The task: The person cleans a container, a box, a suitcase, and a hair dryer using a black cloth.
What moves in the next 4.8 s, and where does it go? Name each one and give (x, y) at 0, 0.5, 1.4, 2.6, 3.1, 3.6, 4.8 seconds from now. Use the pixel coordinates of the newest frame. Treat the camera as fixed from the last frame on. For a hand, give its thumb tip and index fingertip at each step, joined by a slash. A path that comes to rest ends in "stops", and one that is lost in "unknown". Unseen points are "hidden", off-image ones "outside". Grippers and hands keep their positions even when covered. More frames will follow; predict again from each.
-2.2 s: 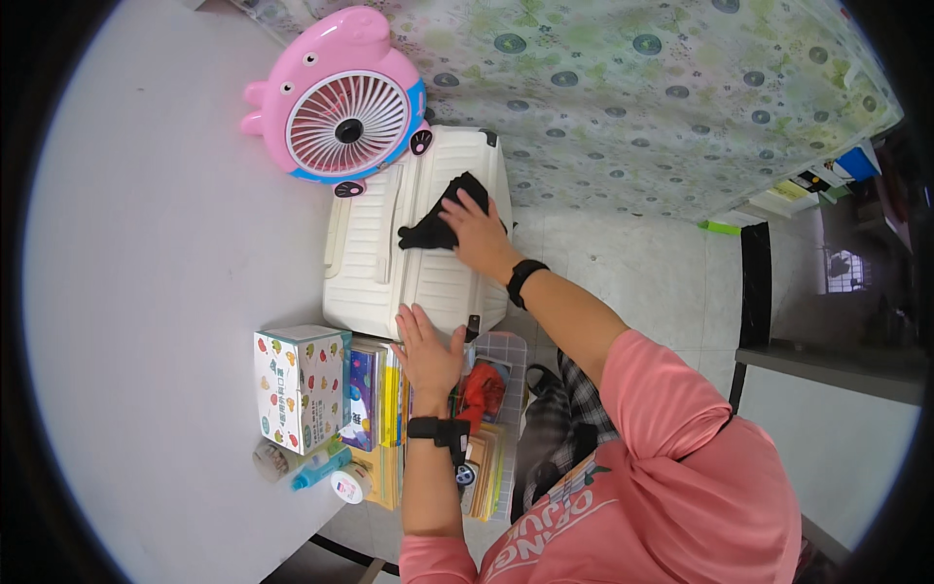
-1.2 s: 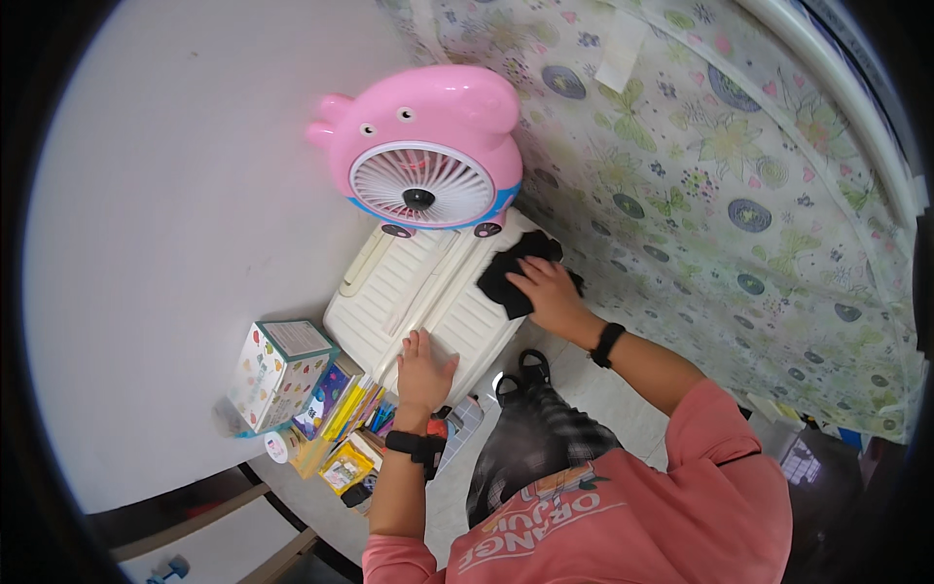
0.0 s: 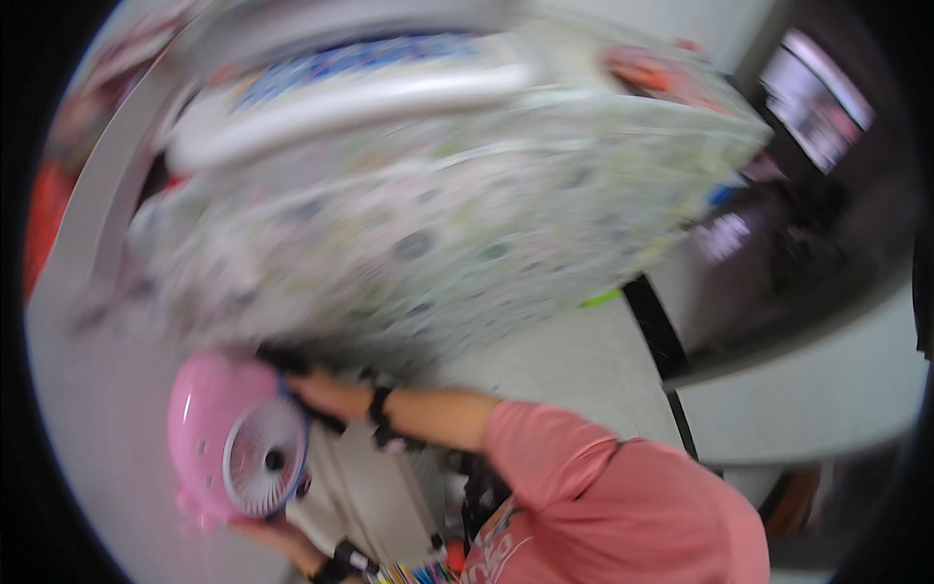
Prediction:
black cloth: (296, 374) (295, 449) (279, 368) (411, 341) (384, 404) (460, 411) (401, 390)
pink pig-shaped fan: (238, 441) (265, 534) (266, 525) stops
left hand: (224, 524)/(218, 495) outside (372, 527)/(351, 546) (427, 447)/(362, 438) (414, 506)/(391, 492) (423, 486)/(410, 463) (425, 485)/(419, 460)
right hand: (285, 372)/(280, 361) (284, 451)/(288, 456) (302, 377)/(286, 364) (413, 360)/(413, 354) (411, 447)/(385, 414) (459, 434)/(460, 429) (394, 391)/(398, 385)

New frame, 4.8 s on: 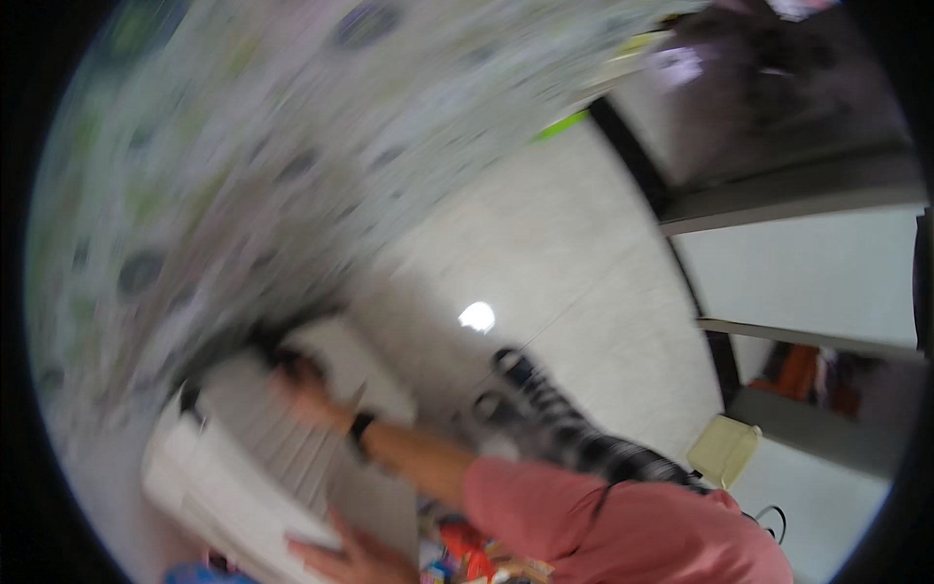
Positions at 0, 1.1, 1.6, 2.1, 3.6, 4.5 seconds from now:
black cloth: (286, 358) (366, 484) (370, 478) (373, 473) (488, 186) hidden
left hand: (354, 526)/(321, 504) (377, 534)/(340, 517) (368, 533)/(319, 516) (354, 509)/(304, 488) (358, 539)/(276, 518) unknown
right hand: (271, 369)/(283, 348) (386, 520)/(372, 481) (373, 518)/(376, 477) (388, 471)/(380, 445) (565, 264)/(489, 185) unknown

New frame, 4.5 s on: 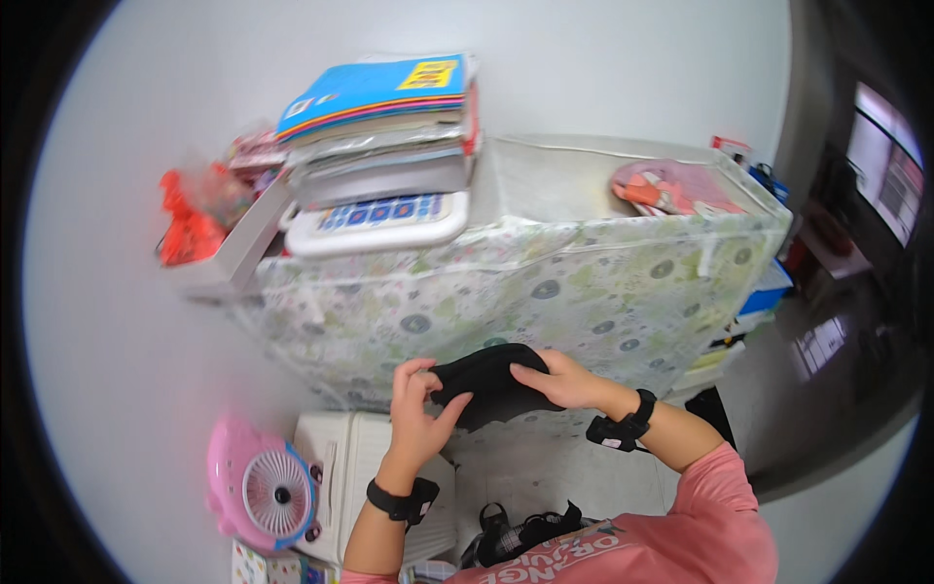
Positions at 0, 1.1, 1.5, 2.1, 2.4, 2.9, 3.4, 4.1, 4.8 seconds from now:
black cloth: (489, 383) (769, 406) (792, 350) (809, 245) (773, 239) (805, 241) (782, 322) (705, 358) (699, 412)
black hair dryer: (768, 180) (768, 180) (768, 180) (768, 180) (771, 229) (811, 237) (798, 341) (658, 433) (628, 424)
left hand: (464, 397)/(440, 383) (753, 394)/(758, 383) (787, 328)/(784, 318) (786, 262)/(779, 238) (769, 233)/(749, 213) (805, 248)/(794, 231) (781, 326)/(773, 315) (678, 437)/(661, 433) (637, 442)/(628, 433)
right hand: (513, 367)/(499, 366) (789, 394)/(767, 403) (807, 346)/(787, 348) (813, 251)/(804, 247) (777, 236)/(770, 231) (803, 248)/(804, 231) (786, 341)/(783, 317) (708, 356)/(696, 350) (702, 402)/(691, 403)

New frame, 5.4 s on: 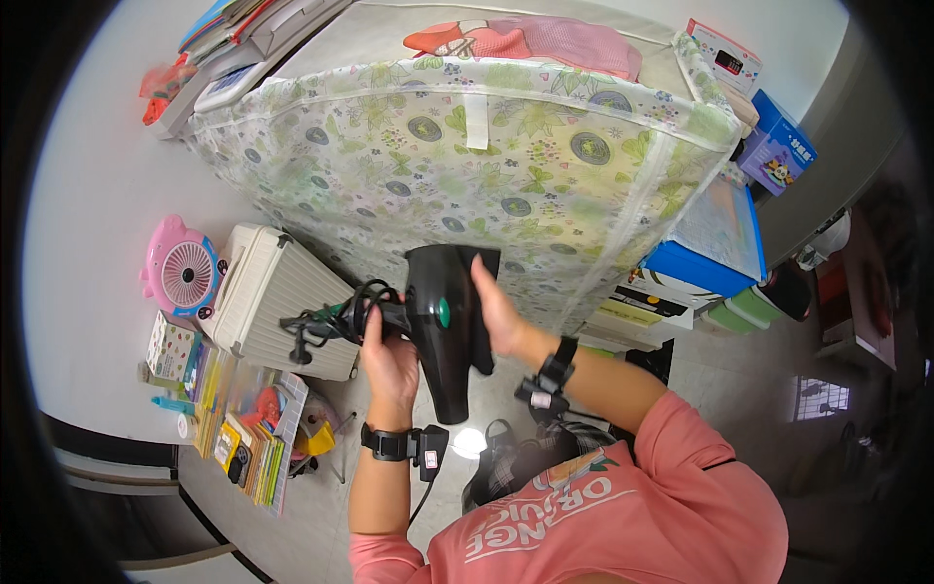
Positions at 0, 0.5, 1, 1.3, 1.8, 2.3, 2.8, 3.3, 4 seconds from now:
black cloth: (480, 307) (490, 300) (496, 312) (524, 267) (495, 271) (461, 261) (516, 261) (478, 280) (522, 251)
black hair dryer: (439, 321) (444, 311) (464, 296) (480, 280) (459, 296) (431, 284) (412, 280) (457, 332) (378, 279)
left hand: (375, 306)/(383, 292) (383, 298)/(383, 292) (434, 336)/(403, 295) (359, 345)/(382, 331) (491, 365)/(467, 326) (481, 347)/(453, 318) (448, 343)/(420, 319) (459, 368)/(444, 342) (420, 330)/(397, 319)
right hand: (473, 259)/(435, 277) (481, 293)/(444, 308) (475, 331)/(475, 298) (521, 319)/(511, 258) (525, 314)/(482, 252) (483, 312)/(447, 266) (539, 310)/(508, 297) (494, 263)/(489, 300) (560, 233)/(530, 236)

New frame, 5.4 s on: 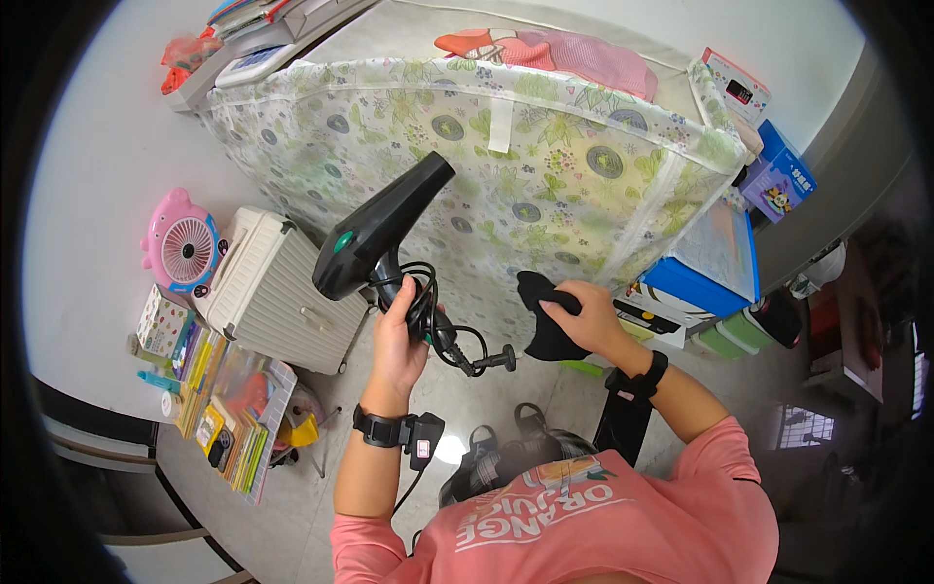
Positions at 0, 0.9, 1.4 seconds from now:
black cloth: (549, 317) (518, 328) (534, 191)
black hair dryer: (375, 234) (441, 122) outside
left hand: (405, 279)/(420, 288) (437, 204)/(474, 213) (526, 93)/(495, 41)
right hand: (545, 304)/(555, 294) (489, 329)/(494, 302) (581, 63)/(547, 81)

